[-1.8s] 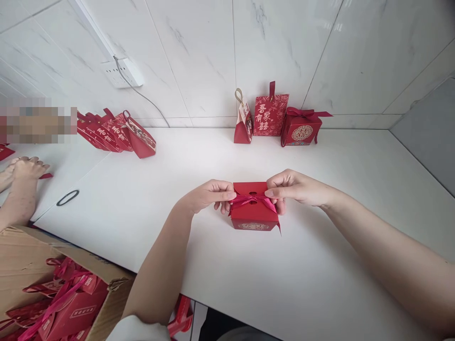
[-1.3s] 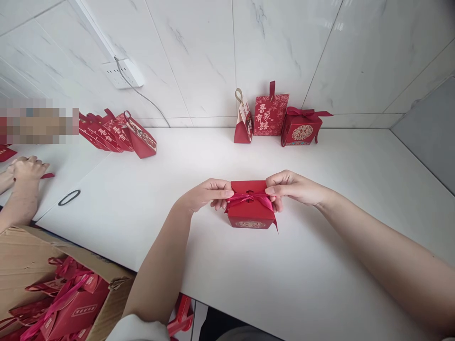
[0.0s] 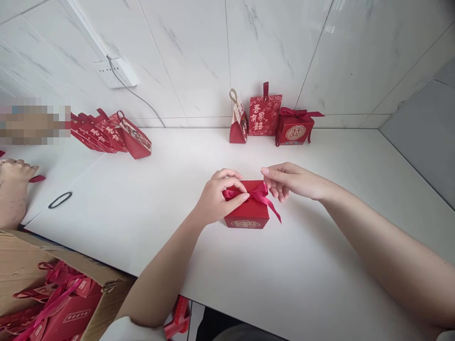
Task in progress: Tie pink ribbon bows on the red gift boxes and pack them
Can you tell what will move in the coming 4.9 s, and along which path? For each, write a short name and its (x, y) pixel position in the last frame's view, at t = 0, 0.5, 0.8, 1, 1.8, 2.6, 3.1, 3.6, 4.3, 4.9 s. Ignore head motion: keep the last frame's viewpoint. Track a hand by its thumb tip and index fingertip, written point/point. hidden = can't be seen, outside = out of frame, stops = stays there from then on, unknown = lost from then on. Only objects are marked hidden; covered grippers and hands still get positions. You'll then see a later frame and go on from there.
red gift box with pink ribbon bow: (247, 205) (248, 195) (234, 168) (233, 166) (245, 166) (242, 172) (243, 174) (244, 174) (242, 177) (240, 178)
left hand: (248, 194)/(247, 196) (232, 214)/(237, 173) (223, 172)/(228, 166) (221, 169)/(223, 164) (235, 181)/(225, 158) (235, 179)/(226, 158) unknown
right hand: (259, 170)/(273, 189) (284, 182)/(280, 178) (268, 182)/(257, 167) (250, 179)/(241, 165) (255, 181)/(245, 170) (259, 176)/(248, 169) (258, 168)/(247, 159) (259, 167)/(246, 160) (255, 172)/(252, 157) (253, 173)/(250, 157)

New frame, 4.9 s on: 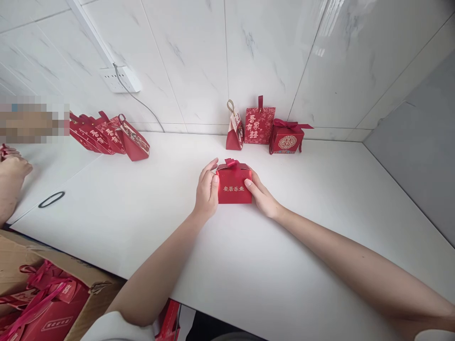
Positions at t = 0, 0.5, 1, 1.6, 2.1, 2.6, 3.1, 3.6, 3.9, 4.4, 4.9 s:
red gift box with pink ribbon bow: (235, 183) (234, 183) (231, 185) (236, 182) (236, 182) (236, 183) (236, 184) (236, 183) (236, 183) (241, 174) (229, 170)
left hand: (218, 176)/(223, 183) (215, 176)/(218, 183) (214, 175)/(218, 181) (220, 176)/(226, 181) (218, 177)/(229, 177) (216, 174)/(226, 179) (216, 174)/(225, 180) (217, 174)/(226, 181) (217, 174)/(225, 181) (227, 182)/(223, 179) (209, 170)/(229, 170)
right hand: (246, 179)/(245, 164) (247, 178)/(243, 165) (244, 182)/(242, 164) (250, 176)/(241, 167) (250, 175)/(243, 166) (248, 178)/(243, 166) (248, 178)/(244, 165) (248, 177)/(242, 167) (248, 177)/(242, 166) (262, 166)/(248, 167) (252, 170)/(237, 180)

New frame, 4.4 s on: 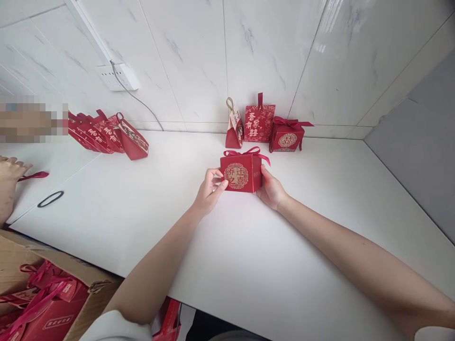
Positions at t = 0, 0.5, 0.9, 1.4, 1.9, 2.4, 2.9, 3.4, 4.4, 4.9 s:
red gift box with pink ribbon bow: (240, 172) (228, 168) stops
left hand: (226, 181)/(222, 177) (208, 168)/(228, 169) stops
right hand: (262, 164)/(247, 165) (252, 168)/(237, 178) (246, 172)/(241, 190) (247, 173)/(249, 191) stops

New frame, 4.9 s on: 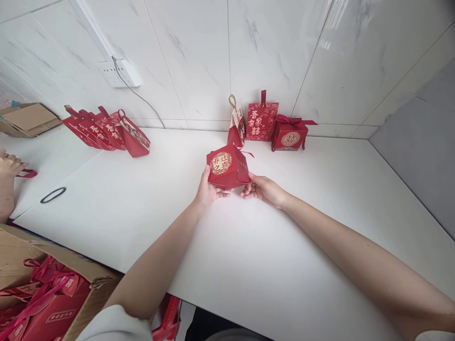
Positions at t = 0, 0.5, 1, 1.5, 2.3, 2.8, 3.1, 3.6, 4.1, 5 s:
red gift box with pink ribbon bow: (228, 168) (228, 167) (228, 167) (229, 167) (230, 170) (230, 169) (229, 166) (231, 168) (239, 172) (240, 172)
left hand: (209, 164)/(226, 168) (209, 164)/(227, 169) (209, 164)/(227, 169) (209, 164)/(227, 169) (212, 167)/(235, 174) (211, 166)/(233, 174) (214, 167)/(225, 168) (225, 174)/(217, 159) (232, 184)/(221, 160) (235, 188)/(221, 160)
right hand: (248, 172)/(249, 190) (249, 173)/(249, 190) (249, 171)/(250, 190) (249, 171)/(249, 190) (257, 165)/(246, 191) (253, 167)/(247, 189) (252, 167)/(243, 180) (248, 174)/(238, 162) (256, 164)/(240, 160) (259, 162)/(241, 161)

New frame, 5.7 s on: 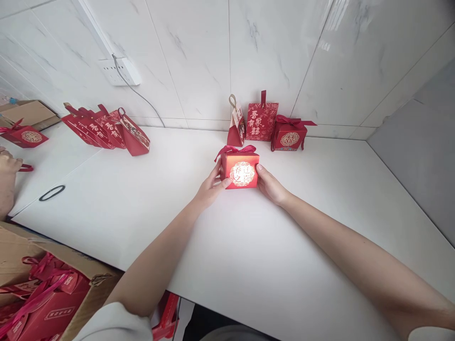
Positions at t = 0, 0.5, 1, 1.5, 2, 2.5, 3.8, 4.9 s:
left hand: (230, 180)/(224, 159) (215, 169)/(219, 164) (221, 172)/(225, 171) (220, 171)/(221, 169) (219, 170)/(225, 177) (219, 170)/(222, 177) (232, 183)/(221, 158) (215, 165)/(226, 167)
right hand: (257, 163)/(243, 161) (242, 185)/(243, 171) (244, 184)/(246, 159) (247, 176)/(246, 158) (246, 178)/(241, 161) (246, 180)/(243, 160) (252, 170)/(251, 167) (246, 188)/(247, 157)

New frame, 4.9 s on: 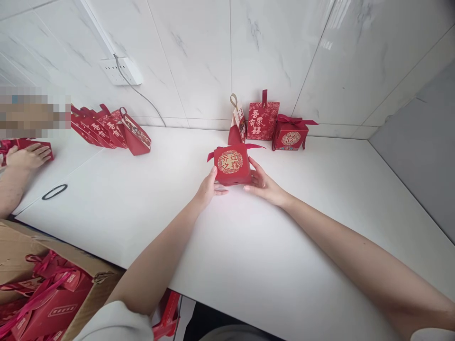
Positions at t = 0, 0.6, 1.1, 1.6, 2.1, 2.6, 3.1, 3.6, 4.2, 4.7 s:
right hand: (247, 187)/(248, 156) (245, 182)/(249, 157) (244, 182)/(248, 157) (245, 182)/(248, 158) (245, 182)/(248, 157) (245, 182)/(248, 157) (245, 182)/(248, 157) (245, 182)/(248, 156) (250, 179)/(250, 163) (249, 183)/(245, 173)

